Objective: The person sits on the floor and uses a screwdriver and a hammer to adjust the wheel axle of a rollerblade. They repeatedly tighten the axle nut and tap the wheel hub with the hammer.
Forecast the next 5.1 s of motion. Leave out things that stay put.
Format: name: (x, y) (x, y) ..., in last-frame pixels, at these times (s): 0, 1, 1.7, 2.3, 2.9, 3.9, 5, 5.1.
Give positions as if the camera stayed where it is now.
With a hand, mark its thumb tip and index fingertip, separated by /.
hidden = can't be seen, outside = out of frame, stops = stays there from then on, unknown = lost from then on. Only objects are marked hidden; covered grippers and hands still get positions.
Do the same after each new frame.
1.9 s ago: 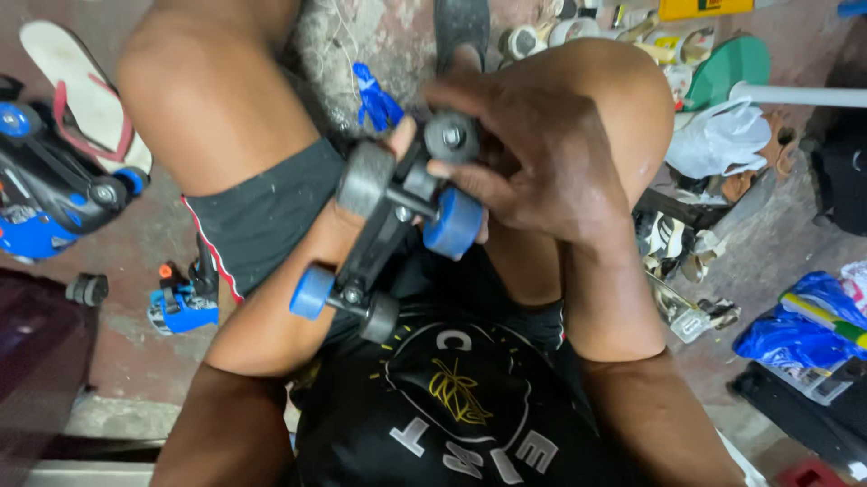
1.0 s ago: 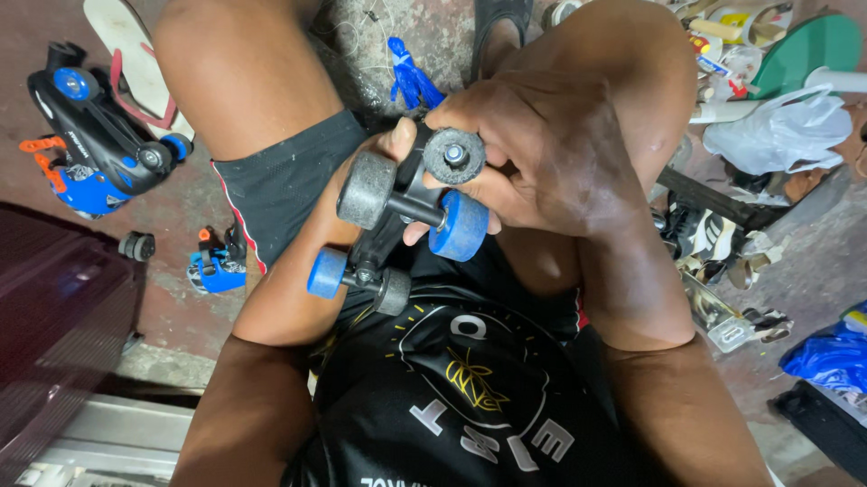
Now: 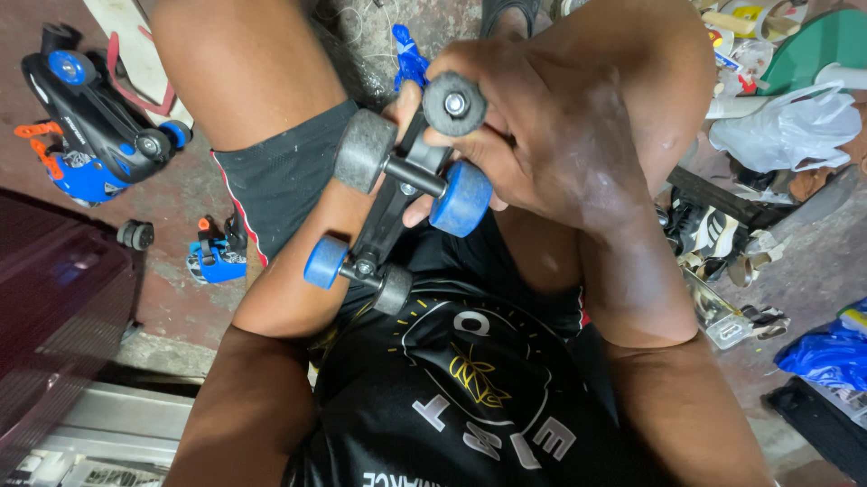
black roller skate base with blue and grey wheels: (402, 192) (399, 185) (414, 173) (364, 164) (328, 129) (423, 143) (399, 213) (384, 221)
screwdriver with red and yellow handle: hidden hidden hidden hidden (624, 168) hidden (682, 174) (596, 210)
left hand: (410, 92)/(479, 141) (388, 69)/(466, 107) (395, 67)/(480, 87) (312, 52)/(417, 105) (284, 42)/(353, 37) (386, 45)/(460, 95) (384, 112)/(443, 88) (366, 129)/(431, 93)
right hand: (445, 129)/(464, 71) (434, 131)/(437, 60) (575, 45)/(589, 26) outside (813, 331)/(810, 327) (618, 104)/(637, 111) (724, 160)/(725, 129) (641, 201)/(622, 168)

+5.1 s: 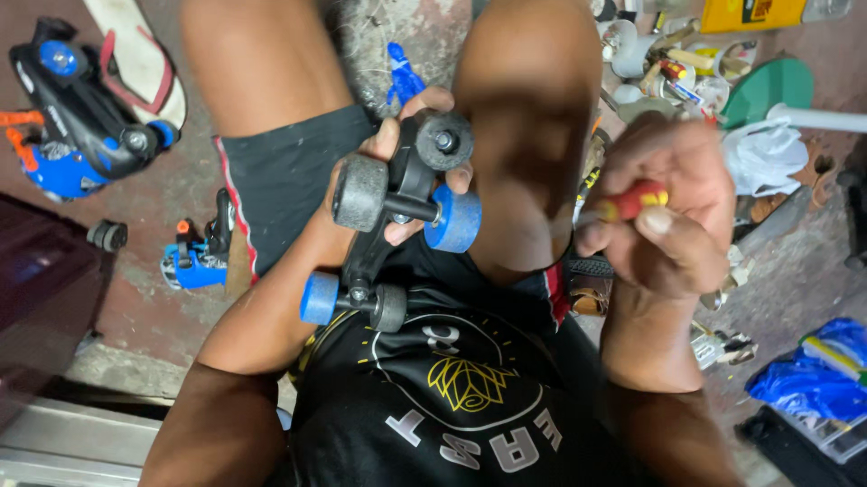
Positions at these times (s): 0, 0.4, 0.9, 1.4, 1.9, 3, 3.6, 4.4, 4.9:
black roller skate base with blue and grey wheels: (390, 223) (370, 228) (383, 222) (397, 227) (398, 224) (410, 238) (402, 241) (383, 254) (387, 243)
screwdriver with red and yellow handle: (623, 204) (508, 187) (493, 170) (493, 158) hidden hidden hidden (479, 199) (467, 182)
left hand: (379, 127)/(444, 98) (361, 139)/(418, 107) (370, 138)/(424, 106) (394, 147)/(438, 115) (397, 151)/(435, 118) (406, 159)/(439, 126) (409, 172)/(445, 138) (380, 161)/(436, 148) (387, 147)/(442, 141)
right hand: (660, 202)/(642, 169) (535, 186)/(533, 169) (518, 201)/(506, 160) (536, 186)/(535, 165) (545, 184)/(538, 168) (544, 168)/(557, 148) (545, 215)/(538, 202) (546, 234)/(490, 181) (536, 218)/(496, 178)

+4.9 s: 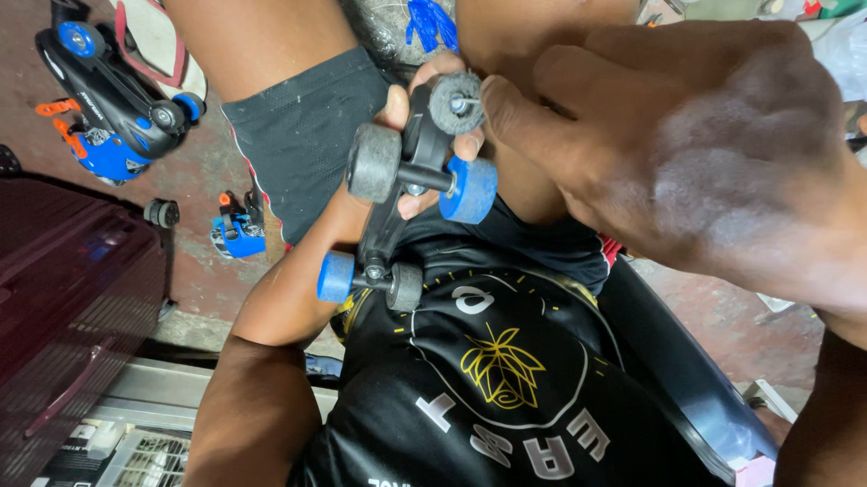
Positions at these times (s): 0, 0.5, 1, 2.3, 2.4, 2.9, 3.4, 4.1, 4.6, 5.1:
black roller skate base with blue and grey wheels: (404, 192) (412, 182) (423, 180) (421, 188) (421, 186) (426, 193) (425, 194) (422, 202) (397, 193) (404, 193)
screwdriver with red and yellow handle: (474, 101) (494, 82) hidden hidden hidden hidden hidden hidden (489, 115) (494, 102)
left hand: (391, 78)/(454, 62) (398, 76)/(461, 51) (405, 82)/(466, 57) (396, 90)/(447, 62) (396, 90)/(447, 60) (407, 96)/(458, 68) (412, 95)/(451, 63) (440, 121)/(461, 80) (360, 106)/(416, 64) (380, 94)/(436, 66)
right hand: (569, 138)/(513, 92) (568, 134)/(514, 72) (577, 125)/(553, 100) (483, 143)/(454, 107) (472, 148)/(440, 109) (503, 154)/(494, 123) (559, 118)/(579, 112) (548, 144)/(531, 136) (593, 163)/(576, 142) (573, 150)/(558, 122)

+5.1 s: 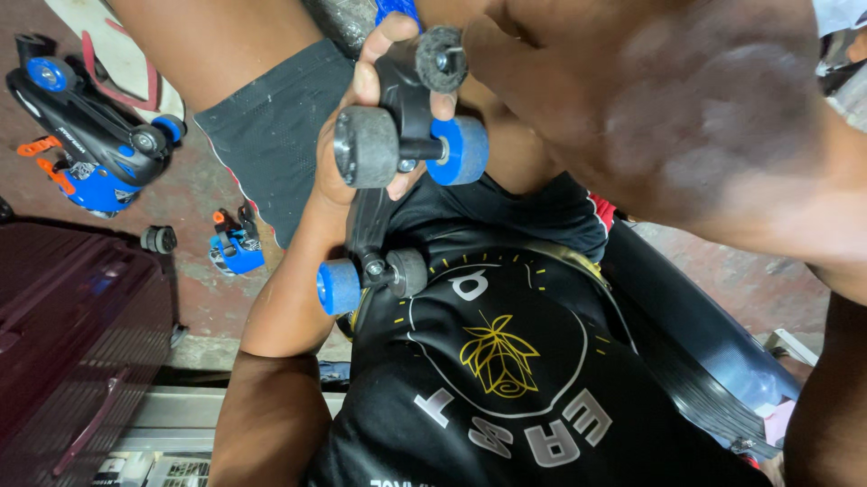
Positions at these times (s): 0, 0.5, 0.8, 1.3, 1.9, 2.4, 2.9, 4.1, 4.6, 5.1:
black roller skate base with blue and grey wheels: (392, 169) (400, 166) (401, 156) (407, 163) (402, 160) (405, 174) (362, 158) (363, 188) (334, 220) (333, 225)
screwdriver with red and yellow handle: (469, 51) (473, 40) (475, 33) (478, 43) (482, 55) (487, 82) (612, 28) (449, 81) (384, 152) (381, 168)
left hand: (352, 67)/(407, 30) (370, 66)/(421, 32) (367, 53)/(421, 19) (376, 59)/(415, 25) (402, 67)/(419, 29) (409, 83)/(424, 52) (318, 60)/(362, 20) (314, 83)/(373, 35) (305, 102)/(368, 48) (301, 124)/(364, 74)
right hand: (558, 89)/(538, 61) (542, 80)/(536, 63) (558, 51)/(536, 16) (553, 70)/(536, 51) (517, 70)/(499, 56) (515, 86)/(518, 84) (501, 77)/(515, 35) (391, 133)/(392, 58) (320, 181)/(292, 86) (315, 196)/(285, 108)

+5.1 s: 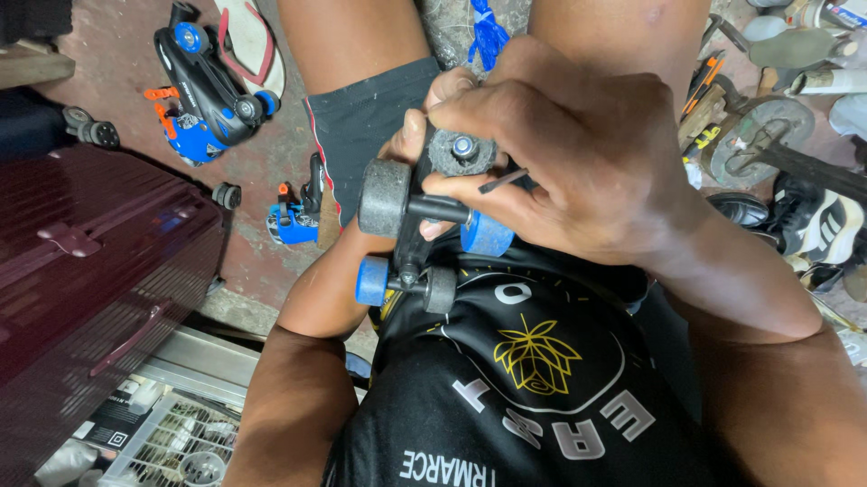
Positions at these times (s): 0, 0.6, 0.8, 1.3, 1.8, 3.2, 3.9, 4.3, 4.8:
black roller skate base with blue and grey wheels: (423, 219) (421, 218) (421, 216) (419, 216) (426, 209) (464, 183) (493, 175) (483, 181) (477, 162)
screwdriver with red and yellow handle: (512, 177) (505, 176) (503, 168) (538, 148) (549, 129) (546, 72) (595, 82) (559, 86) (571, 106)
left hand: (425, 125)/(486, 94) (418, 130)/(478, 100) (421, 128)/(479, 99) (420, 122)/(480, 93) (411, 108)/(477, 79) (461, 97)/(487, 56) (502, 143)/(480, 64) (473, 139)/(465, 64) (455, 133)/(462, 74)
right hand: (440, 188)/(458, 111) (432, 183)/(440, 107) (423, 176)/(452, 95) (452, 187)/(486, 92) (552, 149)/(559, 117) (605, 140)/(567, 66) (556, 113)/(542, 74) (529, 116)/(524, 74) (500, 112)/(512, 69)

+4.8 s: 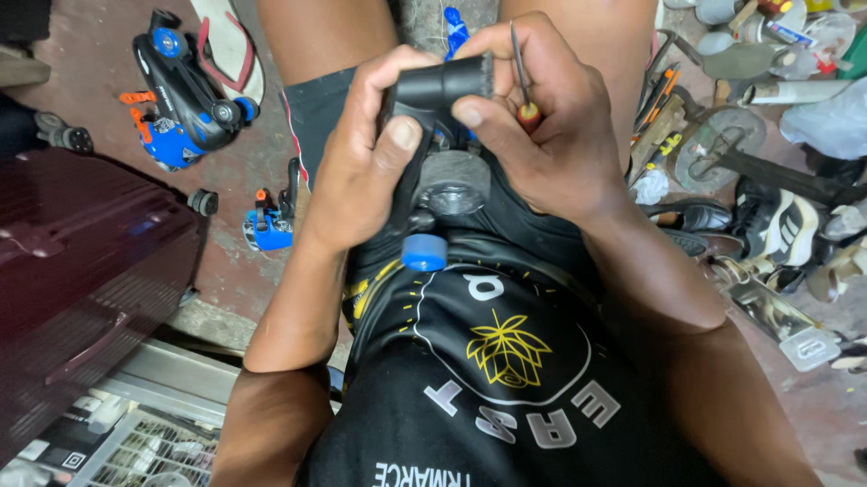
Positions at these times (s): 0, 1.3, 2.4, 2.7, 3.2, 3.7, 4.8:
black roller skate base with blue and grey wheels: (440, 156) (420, 142) (421, 148) (435, 147) (448, 134) (458, 140) (444, 128)
screwdriver with red and yellow handle: (527, 103) hidden (488, 102) (436, 86) (455, 56) hidden (506, 30)
left hand: (417, 124)/(426, 71) (395, 126)/(405, 75) (369, 115)/(416, 87) (377, 103)/(426, 77) (414, 84)/(444, 59) (443, 86)/(462, 63) (435, 89)/(450, 43)
right hand: (461, 107)/(473, 67) (419, 158)/(439, 46) (507, 117)/(490, 82) (517, 126)/(467, 80) (536, 98)/(509, 42) (525, 88)/(520, 40) (560, 88)/(575, 73)

